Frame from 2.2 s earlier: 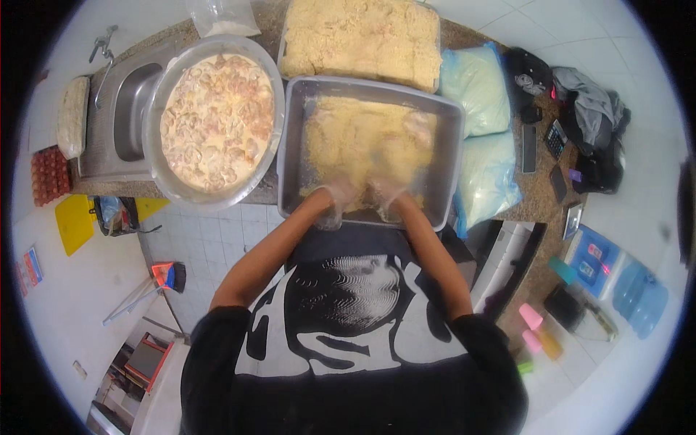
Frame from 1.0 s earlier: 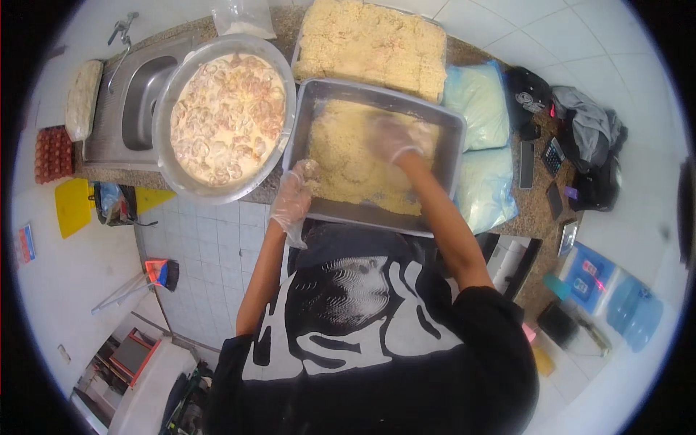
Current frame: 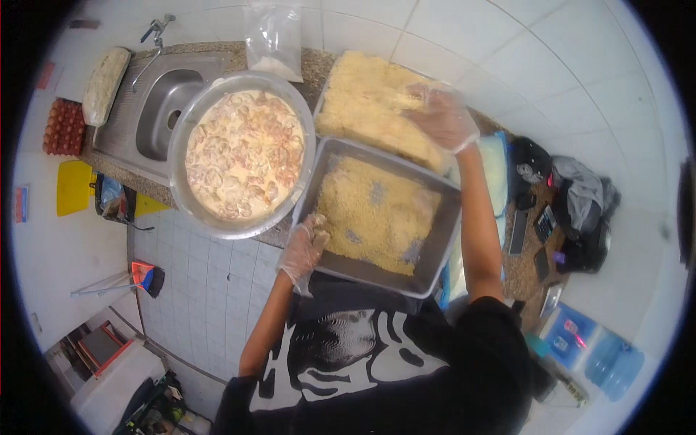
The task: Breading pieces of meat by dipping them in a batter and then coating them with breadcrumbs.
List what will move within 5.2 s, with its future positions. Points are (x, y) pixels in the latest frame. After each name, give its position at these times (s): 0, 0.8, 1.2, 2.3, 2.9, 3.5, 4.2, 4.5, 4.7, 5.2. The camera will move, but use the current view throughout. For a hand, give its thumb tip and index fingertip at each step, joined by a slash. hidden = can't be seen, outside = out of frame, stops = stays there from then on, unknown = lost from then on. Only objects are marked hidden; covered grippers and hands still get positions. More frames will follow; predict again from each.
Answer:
left hand: (323, 235)/(323, 222) (328, 243)/(322, 225) (343, 262)/(337, 259) (346, 256)/(341, 253) (315, 248)/(314, 238) (325, 222)/(325, 194) (359, 192)/(358, 183) (354, 195)/(365, 187) (334, 201)/(338, 192) (335, 225)/(332, 218)
right hand: (406, 114)/(410, 92) (396, 97)/(397, 92) (365, 203)/(363, 194) (358, 248)/(359, 244) (330, 197)/(331, 185) (370, 188)/(379, 175) (391, 206)/(398, 209) (397, 223)/(395, 226) (384, 220)/(388, 215) (367, 231)/(370, 226)

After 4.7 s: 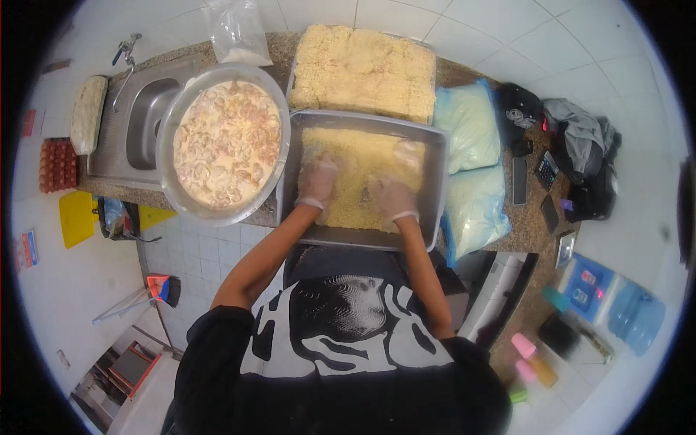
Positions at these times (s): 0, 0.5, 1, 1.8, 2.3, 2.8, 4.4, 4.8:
breaded meat piece: hidden hidden (388, 179) (340, 158) (351, 152) (350, 179) (350, 162) (390, 114)
left hand: (325, 174)/(329, 164) (328, 196)/(324, 190) (374, 151)/(377, 148) (293, 195)/(289, 185) (328, 149)/(330, 140) (331, 187)/(330, 181) (314, 207)/(312, 199) (318, 197)/(318, 184)
right hand: (376, 183)/(381, 178) (363, 198)/(365, 192) (392, 202)/(398, 197) (334, 176)/(351, 168) (368, 141)/(370, 137) (370, 183)/(367, 182) (352, 172)/(360, 154) (402, 98)/(414, 77)

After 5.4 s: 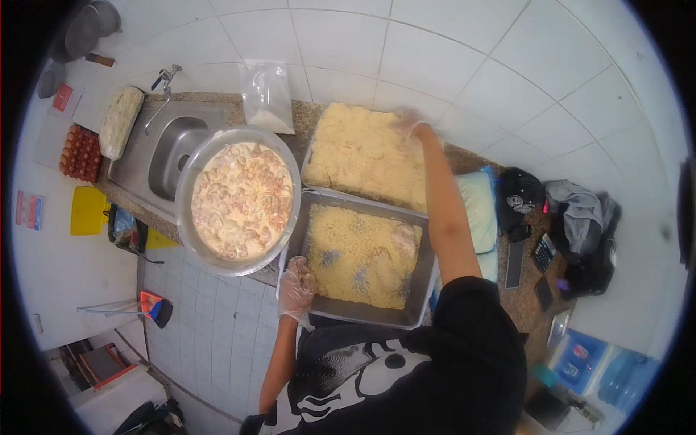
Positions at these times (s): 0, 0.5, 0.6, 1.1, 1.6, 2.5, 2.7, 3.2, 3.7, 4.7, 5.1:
left hand: (309, 274)/(303, 260) (324, 265)/(321, 251) (328, 259)/(325, 246) (325, 247)/(329, 230) (323, 220)/(326, 200) (345, 241)/(348, 230) (330, 266)/(333, 256) (320, 261)/(327, 244) (314, 249)/(320, 233) (337, 258)/(334, 247) (319, 237)/(322, 223)
right hand: (386, 128)/(395, 113) (390, 146)/(395, 145) (390, 147)/(394, 149) (374, 153)/(380, 154) (320, 254)/(321, 249) (389, 255)/(390, 255) (375, 272)/(380, 265) (335, 240)/(339, 234) (350, 247)/(362, 233) (366, 250)/(370, 249) (325, 238)/(323, 222)

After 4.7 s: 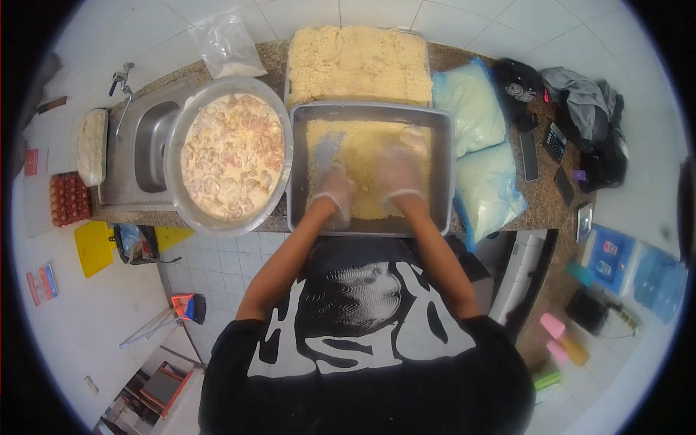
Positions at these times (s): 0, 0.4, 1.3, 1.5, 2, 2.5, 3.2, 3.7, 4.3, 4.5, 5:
breaded meat piece: hidden hidden (382, 196) (380, 189) (374, 179) (370, 150) (359, 164) hidden hidden hidden (362, 156)
left hand: (347, 183)/(342, 173) (324, 166)/(322, 151) (324, 185)/(325, 176) (327, 182)/(326, 172) (343, 181)/(341, 172) (327, 160)/(328, 151) (361, 211)/(362, 201) (322, 175)/(326, 155) (318, 174)/(319, 159) (322, 177)/(322, 164) (339, 174)/(335, 165)
right hand: (375, 166)/(380, 165) (330, 166)/(324, 150) (375, 191)/(378, 178) (383, 194)/(379, 178) (373, 181)/(384, 161) (375, 163)/(372, 144) (367, 197)/(368, 199) (333, 152)/(333, 141) (325, 164)/(323, 150) (343, 135)/(339, 134) (366, 165)/(369, 151)

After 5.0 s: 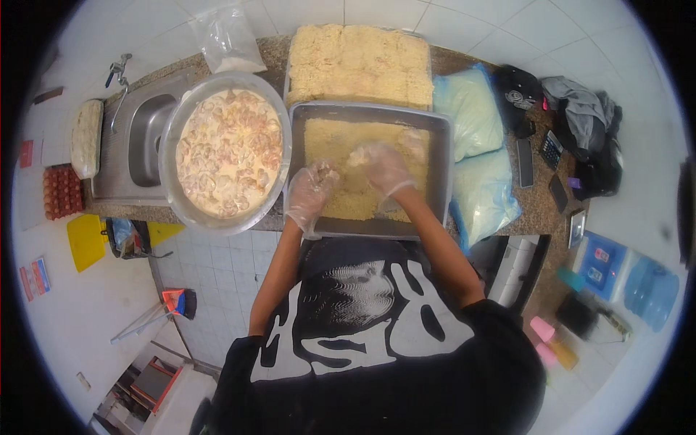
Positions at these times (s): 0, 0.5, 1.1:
left hand: (336, 175)/(332, 166) (332, 140)/(328, 126) (351, 203)/(348, 192)
right hand: (364, 166)/(367, 152) (386, 152)/(388, 145) (359, 187)/(359, 193)

